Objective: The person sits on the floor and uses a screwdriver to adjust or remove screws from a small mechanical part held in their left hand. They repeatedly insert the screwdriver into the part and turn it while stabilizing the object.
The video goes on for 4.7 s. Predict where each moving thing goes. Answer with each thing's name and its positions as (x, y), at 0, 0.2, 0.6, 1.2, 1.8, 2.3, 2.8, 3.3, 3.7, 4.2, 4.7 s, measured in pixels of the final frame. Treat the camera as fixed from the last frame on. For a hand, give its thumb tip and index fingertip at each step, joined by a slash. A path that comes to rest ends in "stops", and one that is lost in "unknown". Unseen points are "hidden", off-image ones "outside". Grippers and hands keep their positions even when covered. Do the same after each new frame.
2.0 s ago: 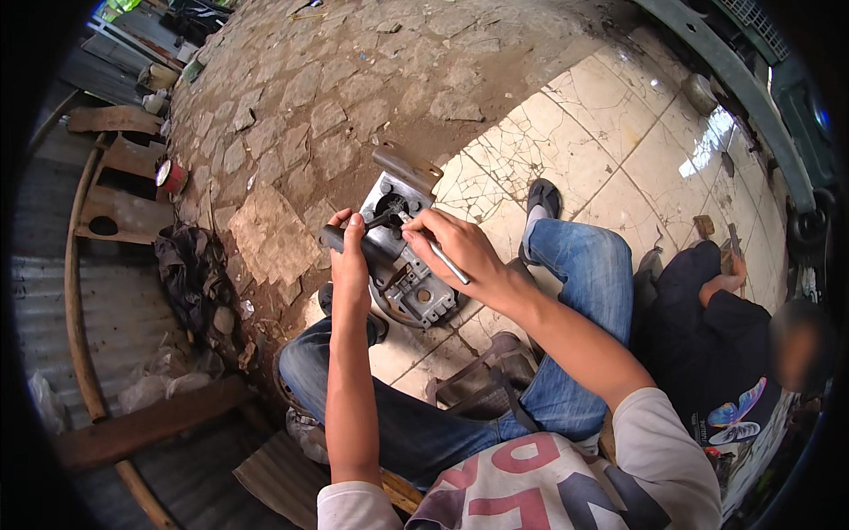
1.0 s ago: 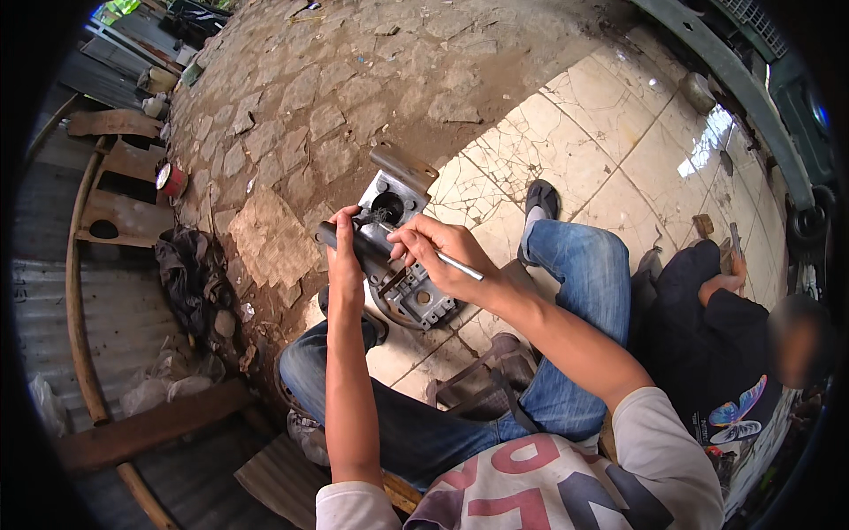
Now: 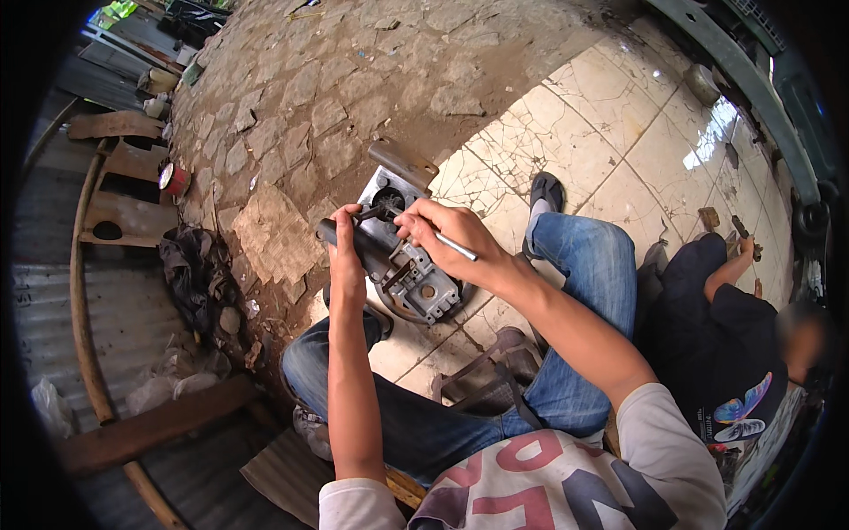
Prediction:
thin silver-handled brush: (431, 232) (431, 231) (425, 245) (432, 267) (443, 256) (445, 249) (435, 241) (460, 250) (429, 243) (427, 238) (424, 239)
right hand: (409, 226)/(403, 227) (410, 224)/(404, 225) (400, 234)/(396, 233) (407, 251)/(412, 253) (412, 250)/(418, 249) (414, 245)/(420, 259) (402, 240)/(411, 260) (418, 234)/(424, 237) (404, 240)/(411, 221) (408, 233)/(406, 217) (401, 237)/(401, 224)

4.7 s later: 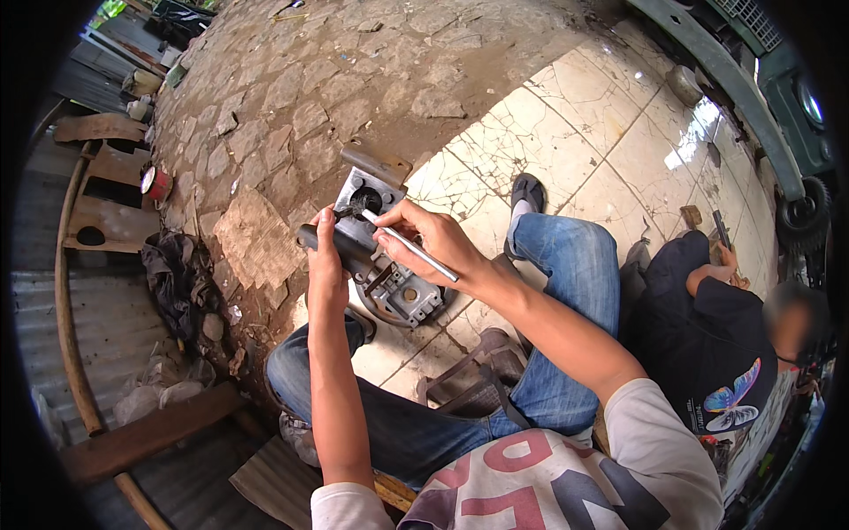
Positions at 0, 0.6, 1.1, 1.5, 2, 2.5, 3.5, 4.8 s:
thin silver-handled brush: (405, 241) (404, 231) (404, 224) (412, 218) (400, 228) (400, 233) (404, 228) (408, 221)
right hand: (382, 240)/(382, 227) (389, 227)/(385, 219) (392, 226)/(387, 218) (396, 220)/(392, 216) (390, 230)/(388, 221) stops

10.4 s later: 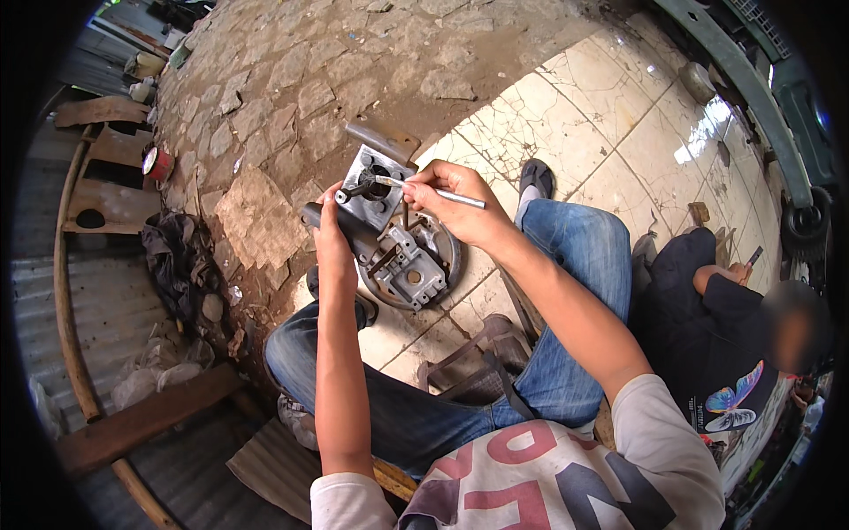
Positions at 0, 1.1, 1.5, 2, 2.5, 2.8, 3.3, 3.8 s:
thin silver-handled brush: (424, 189) (409, 208) (417, 196) (413, 203) (414, 212) (413, 211) (413, 206) (424, 193)
right hand: (404, 195)/(402, 190) (396, 212)/(396, 204) (397, 208)/(396, 198) (398, 212)/(400, 199) (403, 215)/(402, 200) (400, 213)/(401, 202) (402, 215)/(398, 201) (407, 204)/(407, 193)

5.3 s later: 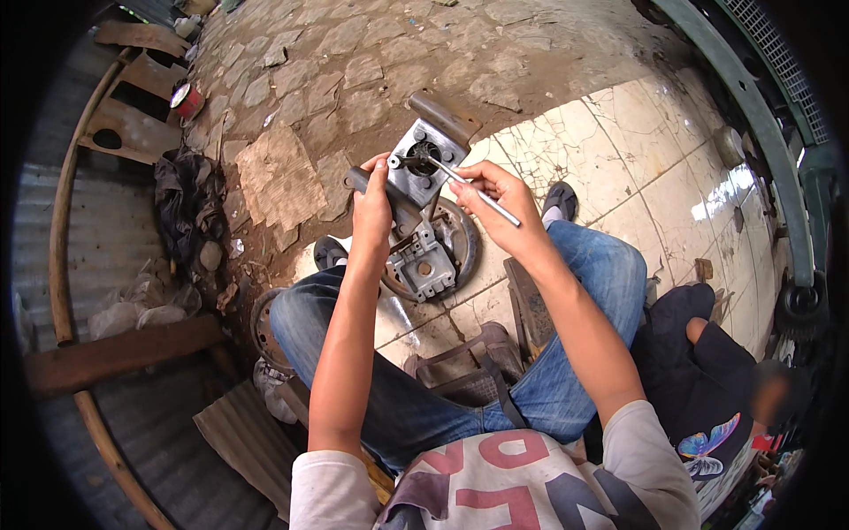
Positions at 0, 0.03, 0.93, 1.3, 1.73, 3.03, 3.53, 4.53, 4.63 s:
right hand: (450, 193)/(449, 182) (449, 195)/(449, 183) (448, 196)/(446, 184) (448, 195)/(446, 186) (448, 197)/(450, 186) (452, 201)/(446, 186) (445, 206)/(441, 185) (458, 187)/(439, 167) (467, 188)/(448, 161)

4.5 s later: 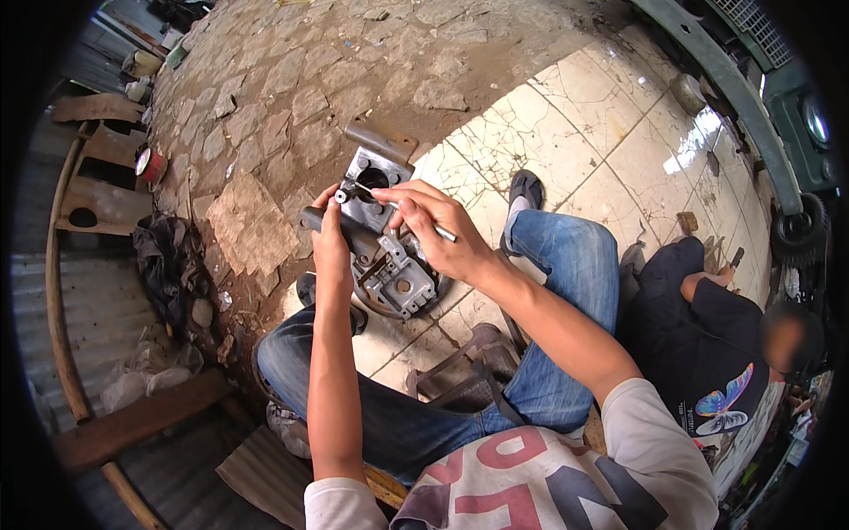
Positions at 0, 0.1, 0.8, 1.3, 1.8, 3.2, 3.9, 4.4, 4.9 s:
thin silver-handled brush: (401, 209) (404, 208) (408, 208) (411, 206) (420, 200) (431, 183) (430, 185) (429, 188) (423, 205)
right hand: (398, 209)/(378, 192) (405, 208)/(385, 184) (414, 199)/(383, 188) (418, 194)/(387, 188) (427, 184)/(394, 186) (417, 179)/(404, 182) (413, 181)/(399, 182) (413, 181)/(396, 184) (405, 201)/(387, 190)

